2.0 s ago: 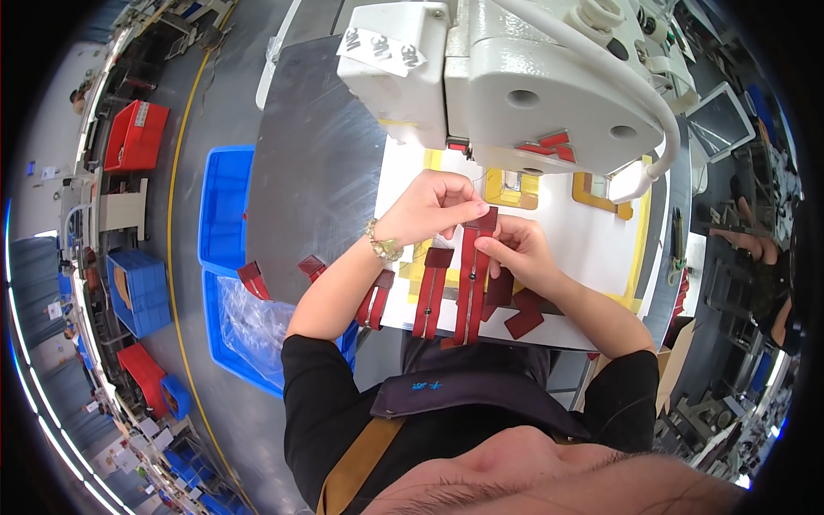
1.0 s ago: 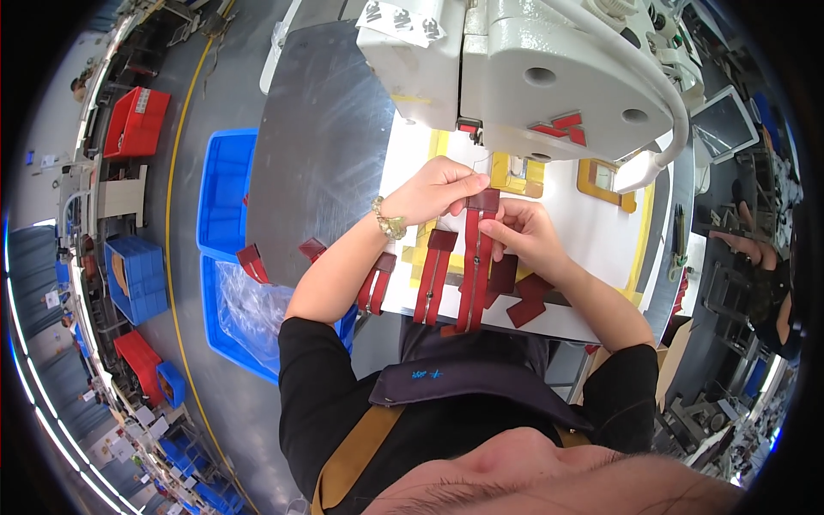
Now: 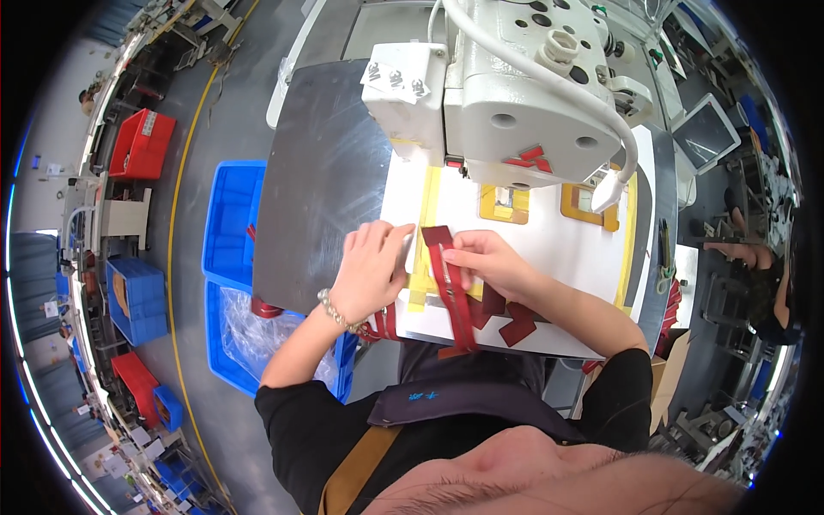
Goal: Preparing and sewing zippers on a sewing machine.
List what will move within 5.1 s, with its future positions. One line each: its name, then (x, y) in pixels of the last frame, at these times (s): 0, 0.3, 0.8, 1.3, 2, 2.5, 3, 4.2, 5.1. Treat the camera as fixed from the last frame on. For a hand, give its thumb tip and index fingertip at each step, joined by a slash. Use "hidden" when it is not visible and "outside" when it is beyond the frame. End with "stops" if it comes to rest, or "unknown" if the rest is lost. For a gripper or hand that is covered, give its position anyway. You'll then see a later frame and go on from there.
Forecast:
red zipper with leather end tab: (451, 288) (394, 279) (378, 282) (388, 272) (326, 203) stops
bunch of red zippers with leather tabs: (379, 322) (337, 284) (353, 296) (379, 291) (292, 291) (296, 195) stops
left hand: (402, 274)/(412, 239) (332, 295)/(320, 253) (338, 322)/(349, 296) (393, 335)/(394, 313) (267, 325)/(268, 316) (318, 247)/(310, 207) (266, 254)/(266, 230) (496, 271)/(514, 266) (494, 278)/(509, 274)
right hand: (444, 252)/(453, 263) (418, 243)/(407, 248) (418, 221)/(402, 236) (419, 212)/(405, 234) (492, 263)/(474, 271) (565, 292)/(564, 284) (687, 350)/(687, 346) (641, 319)/(643, 323) (644, 321)/(646, 326)

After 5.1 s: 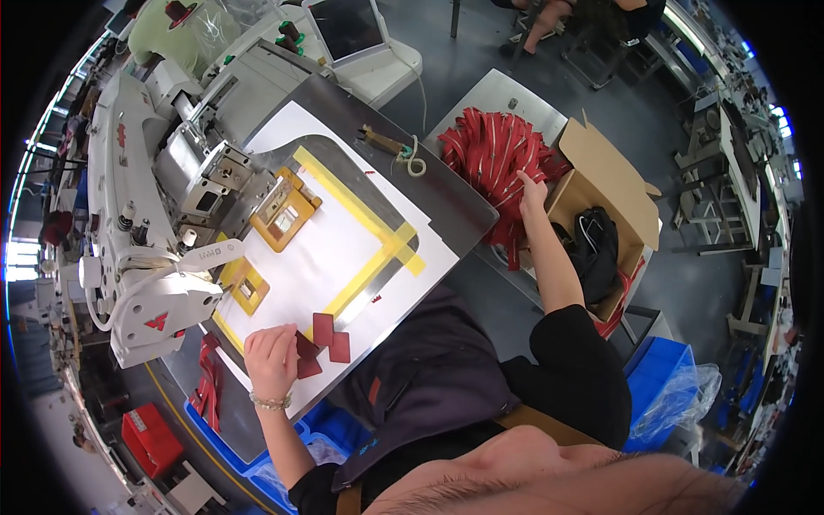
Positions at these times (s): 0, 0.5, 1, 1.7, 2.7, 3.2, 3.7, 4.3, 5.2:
small bunch of red zippers: (518, 191) (527, 187) (380, 238) (309, 289) (321, 322) (337, 319) (337, 323) (335, 333) (336, 331)
red zipper: hidden hidden hidden (294, 270) (290, 284) (288, 301) stops
left hand: (291, 339)/(292, 328) (304, 333)/(304, 321) (335, 304)/(295, 253) (288, 329)/(288, 311) (303, 344)/(296, 320) (305, 370)/(300, 352) (295, 364)/(293, 354) (317, 386)/(313, 376) (279, 335)/(270, 333)
right hand: (517, 171)/(526, 171) (553, 162)/(543, 149) (418, 173)/(392, 149) (328, 242)/(318, 234) (350, 300)/(334, 300) (386, 262)/(379, 236) (399, 252)/(391, 240) (407, 252)/(398, 250) (322, 240)/(309, 229)

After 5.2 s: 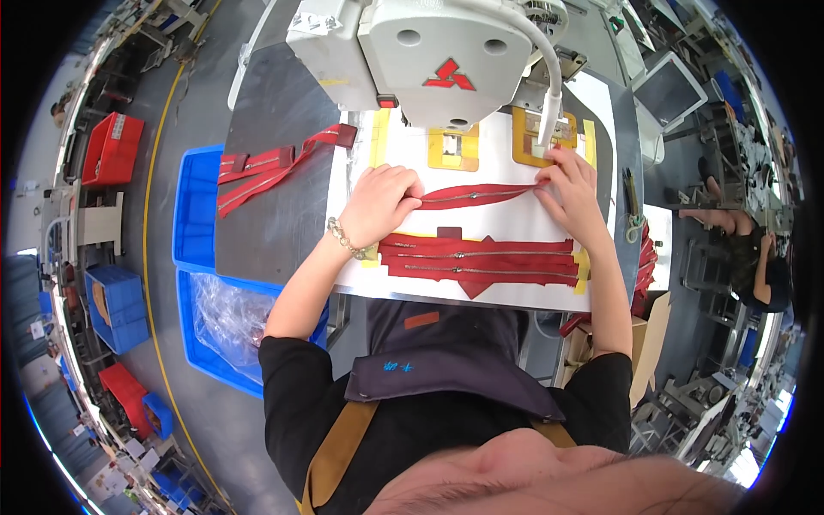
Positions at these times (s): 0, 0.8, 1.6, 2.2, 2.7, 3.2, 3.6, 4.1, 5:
red zipper: (476, 196) (468, 188) (475, 192) (460, 184) (444, 168) stops
red zipper: hidden hidden hidden hidden hidden (614, 278) (633, 289) (656, 287) (497, 213)
left hand: (418, 206)/(413, 195) (422, 241)/(423, 222) (416, 190)/(422, 183) (409, 185)/(417, 177) (449, 203)/(459, 197) (468, 222)/(482, 216) (485, 234)/(499, 227) (576, 276)/(607, 243) (423, 211)/(431, 196)
right hand: (543, 193)/(547, 176) (527, 241)/(533, 224) (544, 209)/(546, 197) (654, 290)/(654, 289) (619, 262)/(623, 272) (626, 268)/(624, 269) (656, 284)/(655, 270) (690, 288)/(695, 253) (543, 213)/(531, 210)

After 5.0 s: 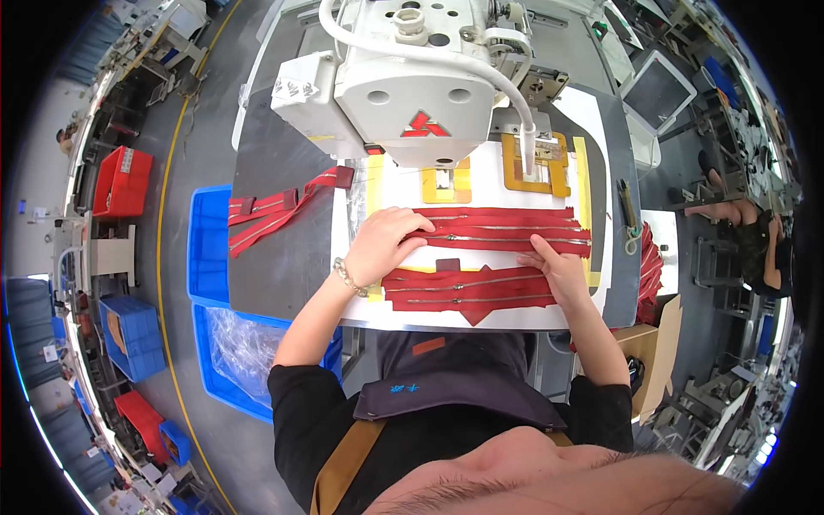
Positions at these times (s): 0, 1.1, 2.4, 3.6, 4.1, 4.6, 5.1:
red zipper: hidden hidden hidden hidden (622, 276) (635, 279) (643, 283)
left hand: (421, 244)/(427, 229) (419, 205)/(414, 197) (404, 210)/(405, 206) (428, 230)/(433, 226) (423, 235)/(429, 230) (431, 241)/(436, 235) (496, 268)/(502, 255)
right hand: (537, 235)/(527, 232) (551, 216)/(554, 219) (630, 296)/(630, 294) (600, 266)/(615, 272) (615, 273)/(615, 276) (637, 276)/(637, 273) (646, 279)/(652, 262)

